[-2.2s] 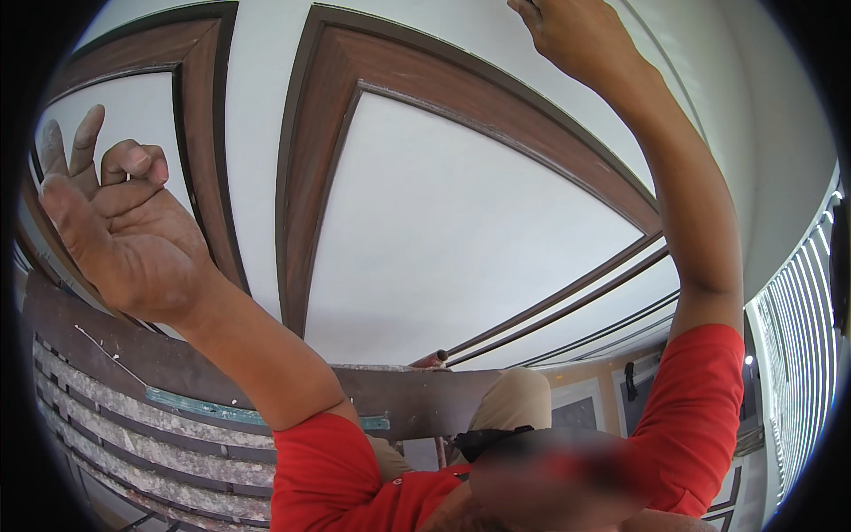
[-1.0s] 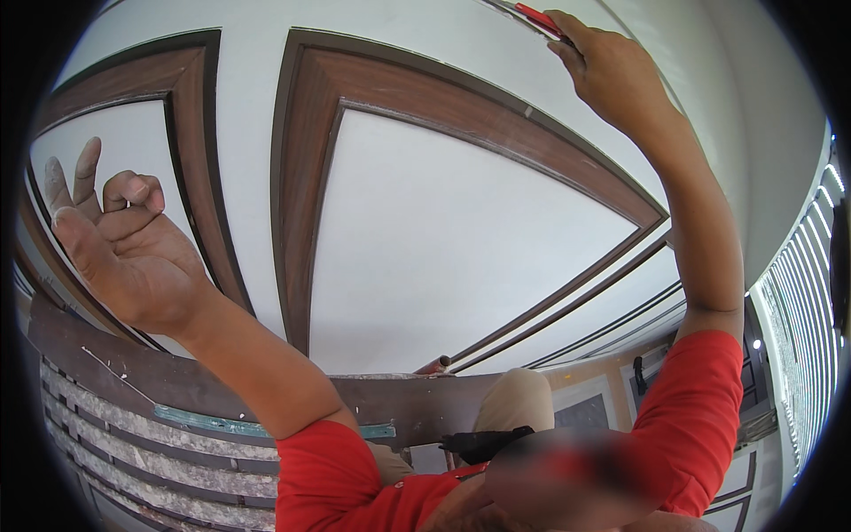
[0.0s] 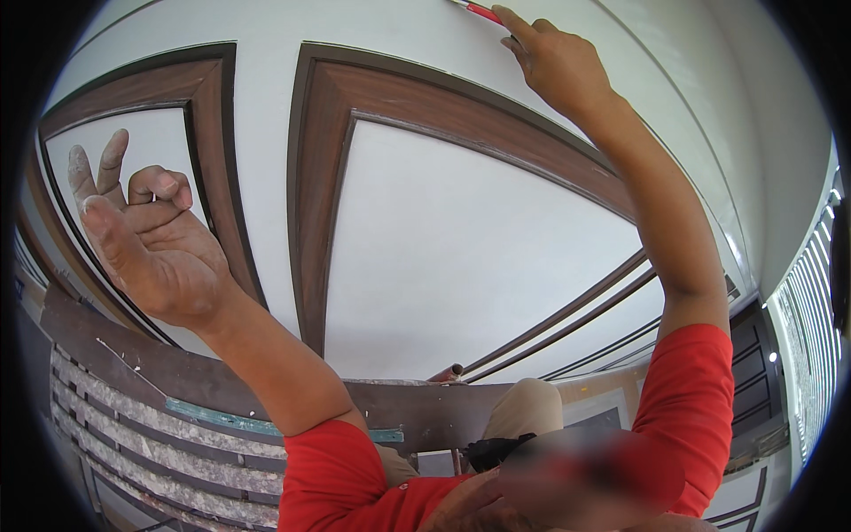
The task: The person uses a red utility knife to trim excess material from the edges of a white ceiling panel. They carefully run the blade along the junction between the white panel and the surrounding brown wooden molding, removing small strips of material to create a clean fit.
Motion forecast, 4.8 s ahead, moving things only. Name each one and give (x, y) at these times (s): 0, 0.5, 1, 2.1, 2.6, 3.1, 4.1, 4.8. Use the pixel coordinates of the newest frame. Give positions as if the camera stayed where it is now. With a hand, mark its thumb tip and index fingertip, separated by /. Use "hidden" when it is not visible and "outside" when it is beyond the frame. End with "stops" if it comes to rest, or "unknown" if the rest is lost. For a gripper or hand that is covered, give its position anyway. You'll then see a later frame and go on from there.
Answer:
red utility knife: (485, 13) (478, 27) (491, 15) (448, 9) (448, 19) (521, 140) (509, 74) (476, 5)
left hand: (94, 209)/(94, 154) (83, 216)/(99, 141) (83, 220)/(99, 145) (79, 231)/(87, 154) (84, 226)/(96, 142) (328, 59)/(294, 42) outside (369, 11)/outside
right hand: (515, 45)/(514, 20) (493, 59)/(491, 23) (507, 38)/(501, 6) (494, 45)/(459, 4) (460, 47)/(451, 12) (503, 162)/(529, 121) (517, 105)/(523, 77) (495, 24)/(496, 21)

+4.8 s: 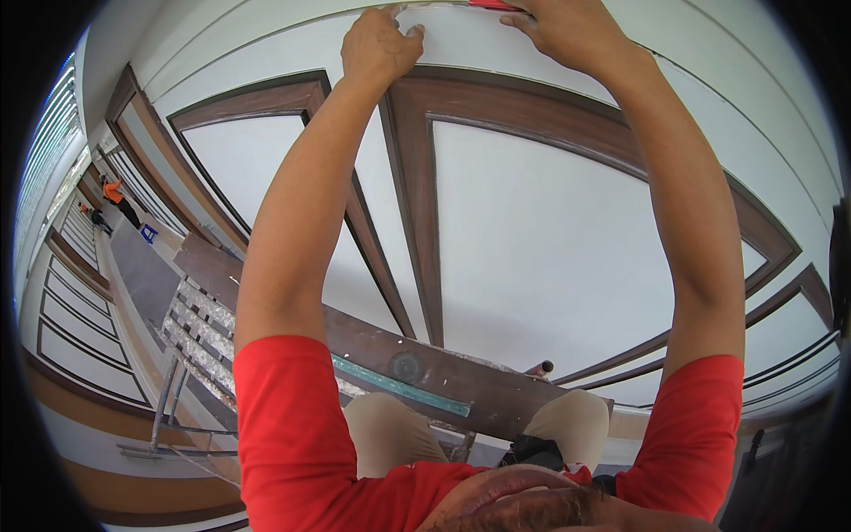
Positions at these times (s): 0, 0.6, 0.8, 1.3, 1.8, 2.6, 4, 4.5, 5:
red utility knife: (489, 4) (487, 17) (489, 21) (494, 27) (498, 24) (540, 28) (671, 93) (693, 113) (709, 128)
thin white trimming strip: hidden hidden hidden hidden hidden (477, 6) (533, 77) (540, 66) (608, 183)
left hand: (419, 29)/(395, 8) (435, 28)/(399, 9) (434, 23)/(398, 11) (433, 17)/(412, 11) (448, 22)/(432, 9) (457, 30)/(445, 5) (546, 50)/(513, 27) (566, 14)/(553, 7) (586, 168)/(575, 160)
right hand: (510, 18)/(520, 12) (515, 41)/(504, 15) (522, 46)/(504, 17) (515, 53)/(504, 28) (516, 50)/(512, 22) (553, 58)/(556, 29) (666, 110)/(679, 92) (685, 134)/(699, 115) (699, 148)/(713, 131)

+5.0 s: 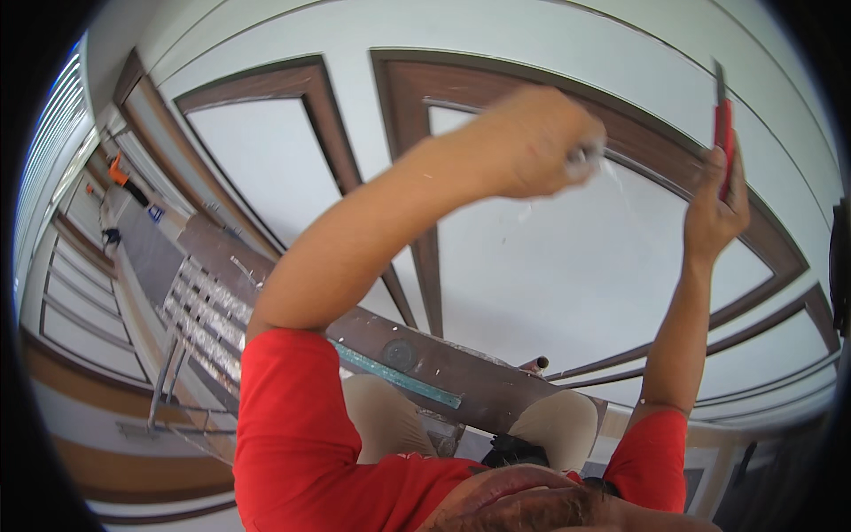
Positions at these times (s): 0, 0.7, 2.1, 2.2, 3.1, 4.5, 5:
red utility knife: (723, 129) (738, 219) (650, 55) (647, 38) (649, 36) (678, 53) (689, 62)
thin white trimming strip: (614, 180) (481, 374) stops
left hand: (588, 162)/(576, 153) (586, 29)/(569, 14) (494, 135)/(483, 118) (468, 121)/(455, 106) (443, 115)/(419, 97) (414, 110)/(391, 93) (414, 109)/(390, 91)
right hand: (712, 150)/(728, 133) (737, 242)/(712, 219) (656, 87)/(663, 57) (646, 56)/(655, 33) (659, 54)/(666, 29) (669, 58)/(682, 46) (679, 67)/(694, 57)

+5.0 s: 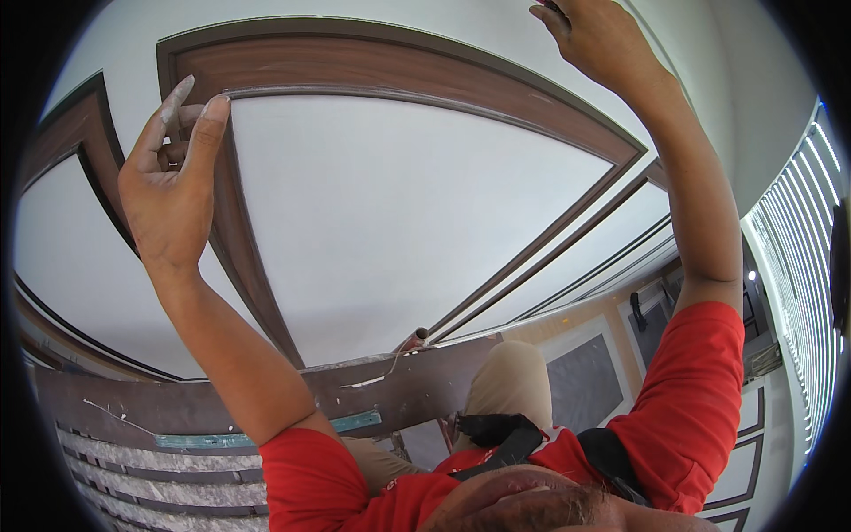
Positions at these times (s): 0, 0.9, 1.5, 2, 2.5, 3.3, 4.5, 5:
red utility knife: (551, 5) (564, 11) (586, 35) (579, 23) outside hidden hidden hidden
left hand: (226, 97)/(184, 90) (214, 99)/(171, 89) (239, 100)/(194, 87) (135, 154)/(109, 138) (118, 164)/(97, 144) (175, 123)/(137, 103) (152, 134)/(119, 108) (147, 141)/(112, 114)
right hand: (543, 10)/(553, 1) (568, 22)/(577, 15) (582, 41)/(588, 28) (594, 40)/(594, 18) outside (546, 9)/outside outside (553, 16)/(560, 4)

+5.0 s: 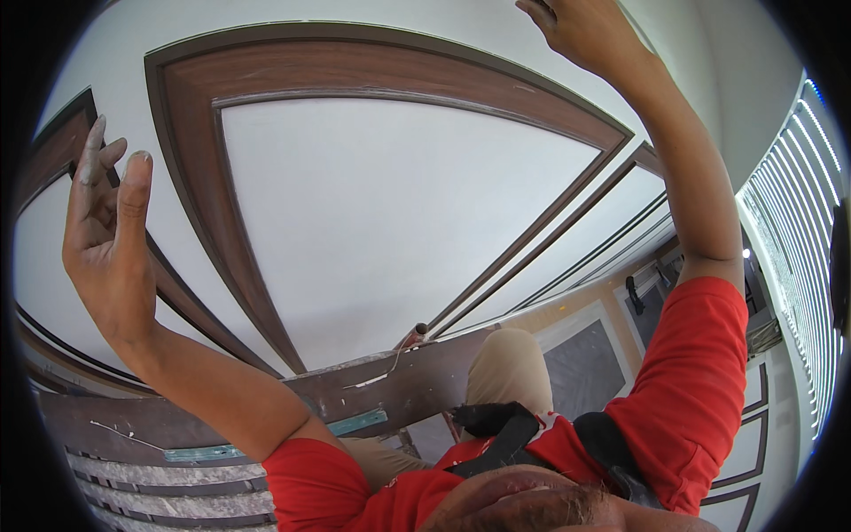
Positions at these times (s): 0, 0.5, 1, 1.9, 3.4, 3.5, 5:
left hand: (141, 155)/(103, 130) (125, 165)/(95, 144) (153, 152)/(118, 128) (195, 135)/(151, 105) (152, 179)/(111, 138) (150, 181)/(108, 140) (196, 158)/(143, 104)
right hand: (534, 9)/outside outside (561, 25)/(566, 11) (560, 24)/(563, 8) (587, 41)/(587, 25) (586, 39)/(587, 23) (521, 2)/outside

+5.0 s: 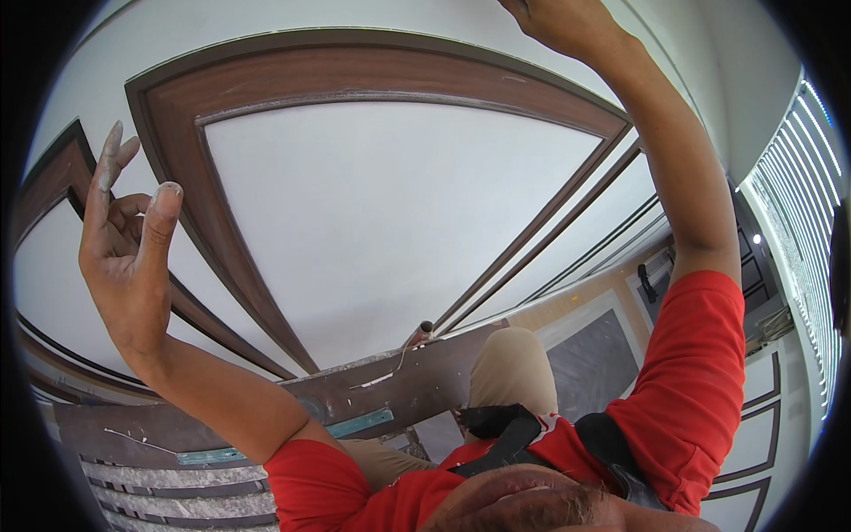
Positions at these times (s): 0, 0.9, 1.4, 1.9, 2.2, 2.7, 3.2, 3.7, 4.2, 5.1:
left hand: (175, 183)/(123, 136) (194, 186)/(142, 133) (207, 192)/(149, 129) (204, 213)/(141, 129) (144, 246)/(89, 182) (139, 253)/(78, 182) (166, 227)/(111, 153) (222, 204)/(159, 123) (283, 215)/(202, 104) (199, 269)/(117, 143)
right hand: outside (544, 10)/outside (569, 23)/outside (585, 35)/(578, 9) (596, 38)/(590, 12) (525, 0)/outside (538, 7)/outside (562, 26)/outside (584, 43)/(582, 18) (547, 19)/outside

